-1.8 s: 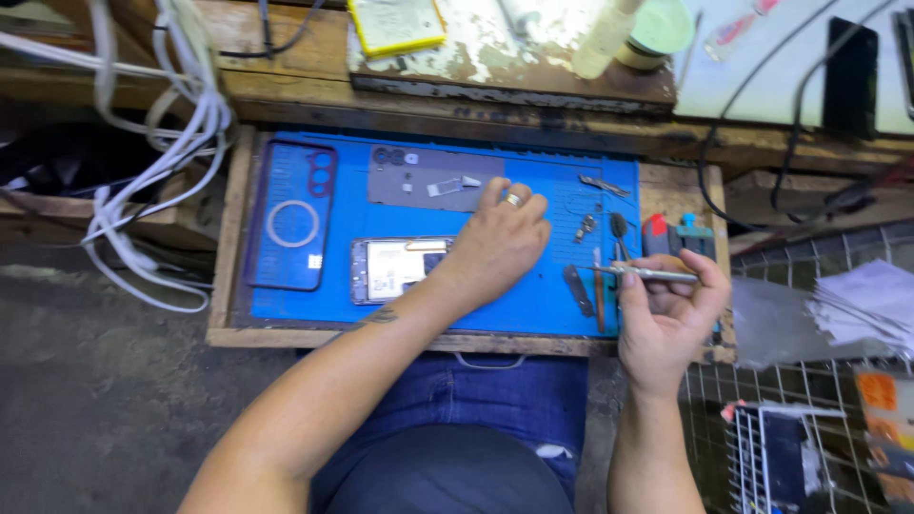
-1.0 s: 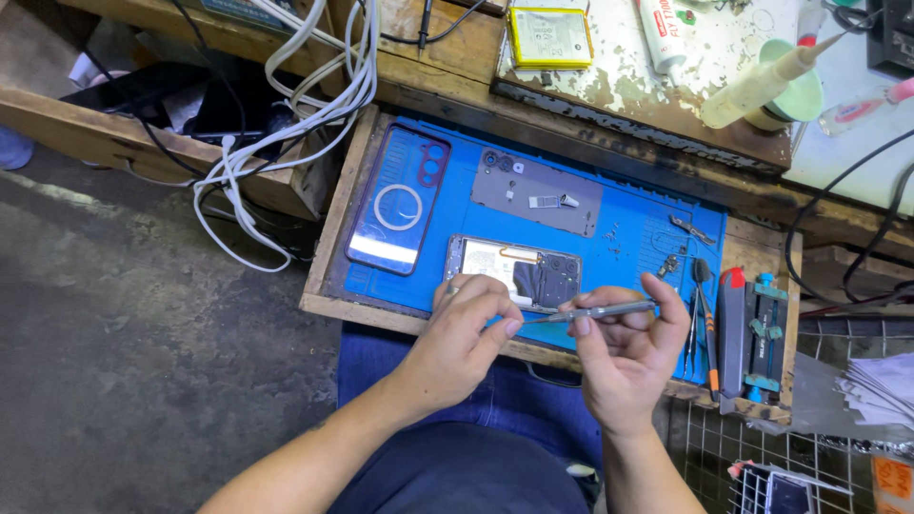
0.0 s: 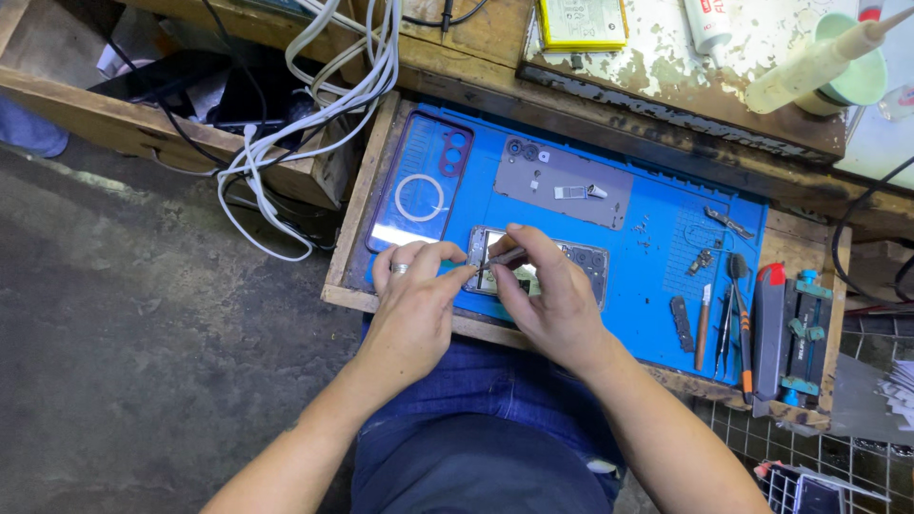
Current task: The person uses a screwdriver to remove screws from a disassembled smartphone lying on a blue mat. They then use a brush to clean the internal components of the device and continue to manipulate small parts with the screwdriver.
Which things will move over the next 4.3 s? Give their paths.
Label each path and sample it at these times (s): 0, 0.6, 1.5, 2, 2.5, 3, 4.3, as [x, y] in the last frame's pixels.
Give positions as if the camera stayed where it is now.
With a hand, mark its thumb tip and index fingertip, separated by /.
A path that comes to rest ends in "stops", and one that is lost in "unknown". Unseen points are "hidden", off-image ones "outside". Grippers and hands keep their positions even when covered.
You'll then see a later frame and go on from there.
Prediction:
left hand: [448, 299]/[474, 271] [442, 305]/[464, 269] [436, 321]/[449, 289] [462, 307]/[463, 282] [459, 298]/[464, 282] [461, 298]/[458, 289] [469, 280]/[459, 277]
right hand: [494, 272]/[512, 224] [483, 280]/[487, 254] [477, 277]/[488, 268] [480, 273]/[491, 264] [476, 267]/[493, 259] [471, 273]/[488, 265] [486, 284]/[483, 271]

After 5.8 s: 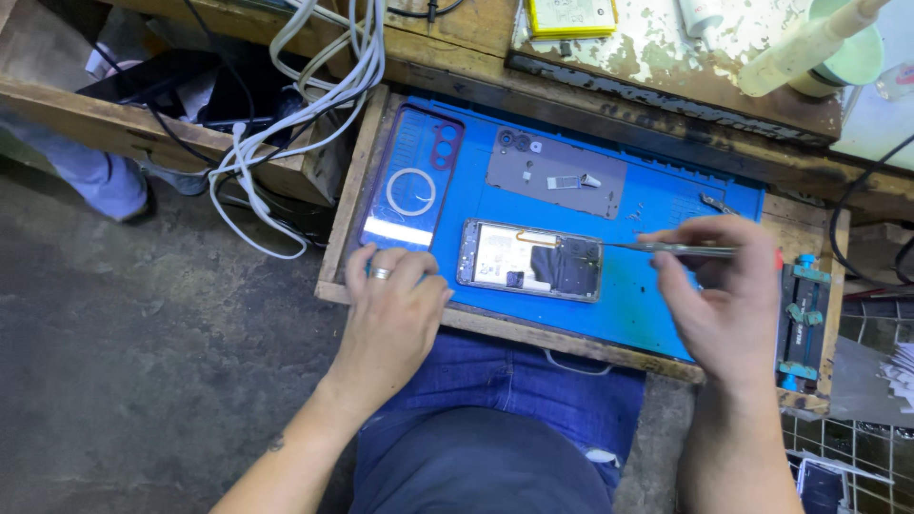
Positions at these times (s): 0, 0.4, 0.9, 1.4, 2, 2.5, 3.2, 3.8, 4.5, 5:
silver precision screwdriver: [683, 250] [744, 274] [740, 293] [735, 301] stops
left hand: [447, 299]/[444, 290] [462, 294]/[473, 278] [481, 285]/[488, 278] [507, 309]/[491, 294] [460, 304]/[450, 292] [452, 306]/[445, 293] [445, 302]/[456, 277] [468, 289]/[471, 256] [468, 287]/[473, 243] [469, 287]/[469, 244]
right hand: [657, 258]/[693, 225] [723, 282]/[786, 258] [720, 300]/[794, 268] [765, 339]/[815, 290] [709, 319]/[724, 301] [709, 310]/[715, 307] [685, 322]/[683, 299] [540, 308]/[523, 285] [536, 303]/[509, 284] [530, 300]/[503, 283]

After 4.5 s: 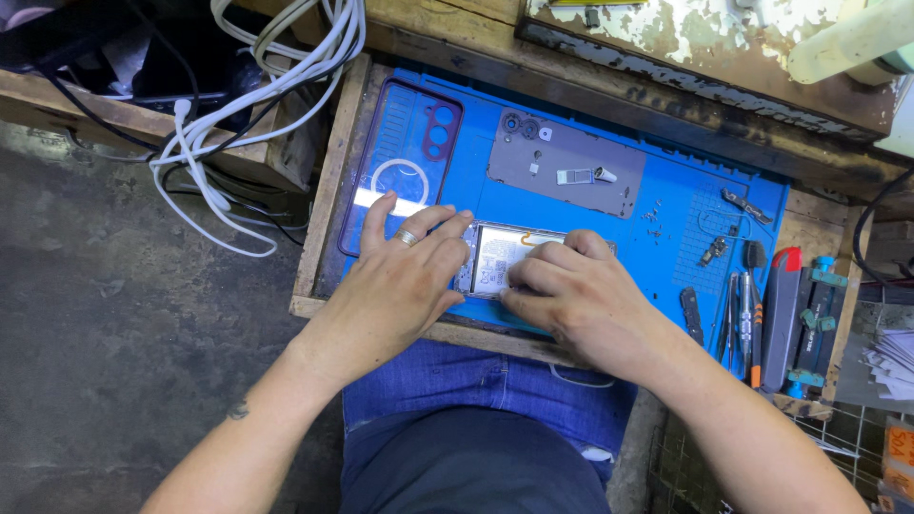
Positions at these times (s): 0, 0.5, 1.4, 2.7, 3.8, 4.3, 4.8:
right hand: [534, 321]/[503, 299] [527, 316]/[497, 297] [534, 317]/[502, 299] [506, 313]/[478, 298] [531, 318]/[507, 299] [523, 317]/[496, 295] [512, 311]/[486, 292]

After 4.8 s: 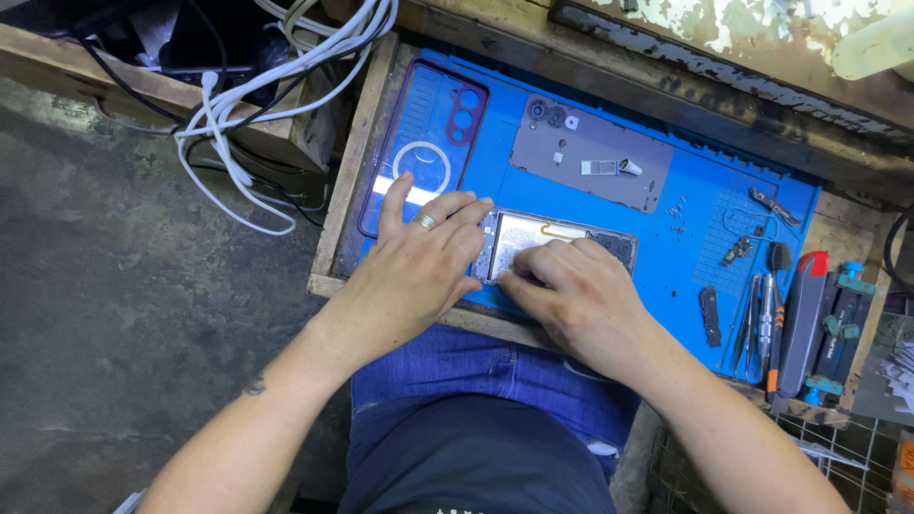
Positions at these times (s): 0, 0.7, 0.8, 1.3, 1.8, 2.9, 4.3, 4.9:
left hand: [474, 291]/[477, 240] [471, 288]/[481, 238] [468, 277]/[484, 235] [468, 272]/[485, 231] [467, 271]/[482, 228] [467, 264]/[482, 229] [467, 292]/[469, 287] [479, 299]/[474, 280]
right hand: [527, 304]/[502, 283] [524, 307]/[504, 286] [524, 307]/[504, 286] [521, 306]/[498, 286] [516, 303]/[493, 284] [507, 301]/[485, 279] [557, 295]/[539, 271] [592, 332]/[581, 308]

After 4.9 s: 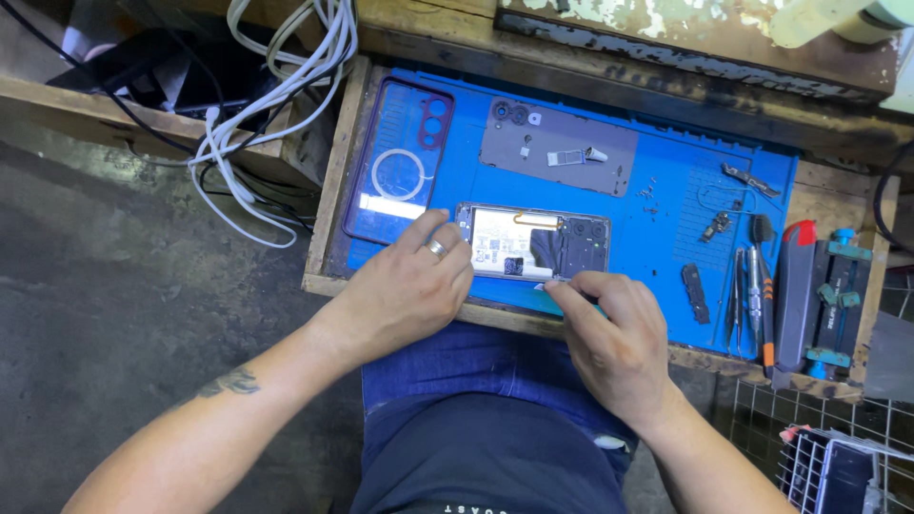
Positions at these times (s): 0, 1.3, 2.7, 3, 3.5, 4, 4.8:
silver precision screwdriver: [754, 297] [754, 297] [777, 269] [783, 278] [777, 280] [767, 284] [856, 312]
craft knife with copper-orange handle: [547, 288] hidden [664, 307] stops
left hand: [457, 284]/[452, 267] [435, 389]/[427, 378] [456, 300]/[449, 265] [446, 291]/[445, 261] [595, 263]/[605, 247] [677, 210]/[669, 217] [665, 282]/[662, 273]
right hand: [571, 308]/[552, 283] [644, 315]/[634, 280] [767, 300]/[785, 270] [787, 308]/[798, 276] [783, 304]/[791, 290] [765, 303]/[784, 301] [825, 323]/[842, 324]

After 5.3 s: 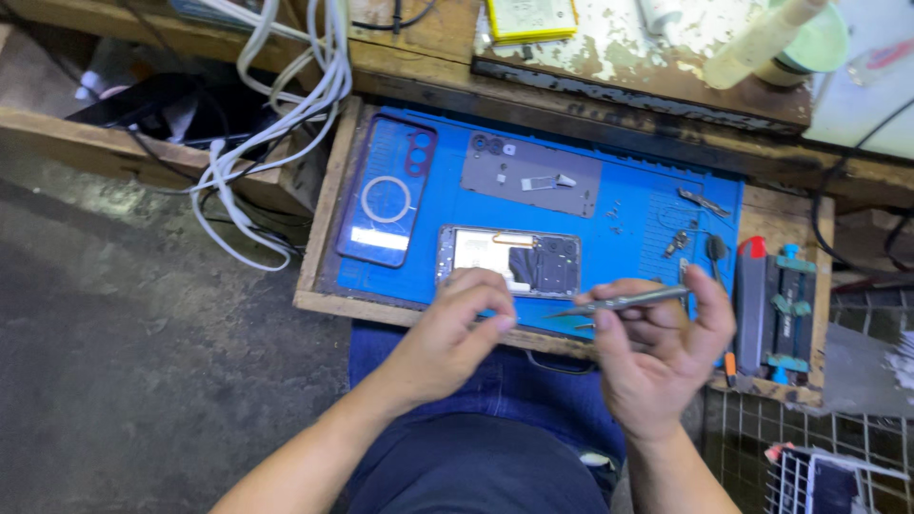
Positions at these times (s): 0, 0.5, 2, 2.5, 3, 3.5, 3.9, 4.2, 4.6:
silver precision screwdriver: [623, 301] [568, 295] [458, 273] [442, 281] hidden hidden hidden hidden hidden
left hand: [507, 325]/[505, 320] [486, 312]/[486, 313] [418, 310]/[439, 282] [414, 310]/[430, 284] [408, 323]/[413, 301] stops
right hand: [602, 317]/[691, 274] [545, 318]/[617, 271] [458, 289]/[472, 257] [452, 294]/[448, 264] [444, 291]/[452, 278] [452, 298]/[453, 278] [453, 291]/[456, 283] [453, 294]/[454, 280] [450, 288]/[453, 276]

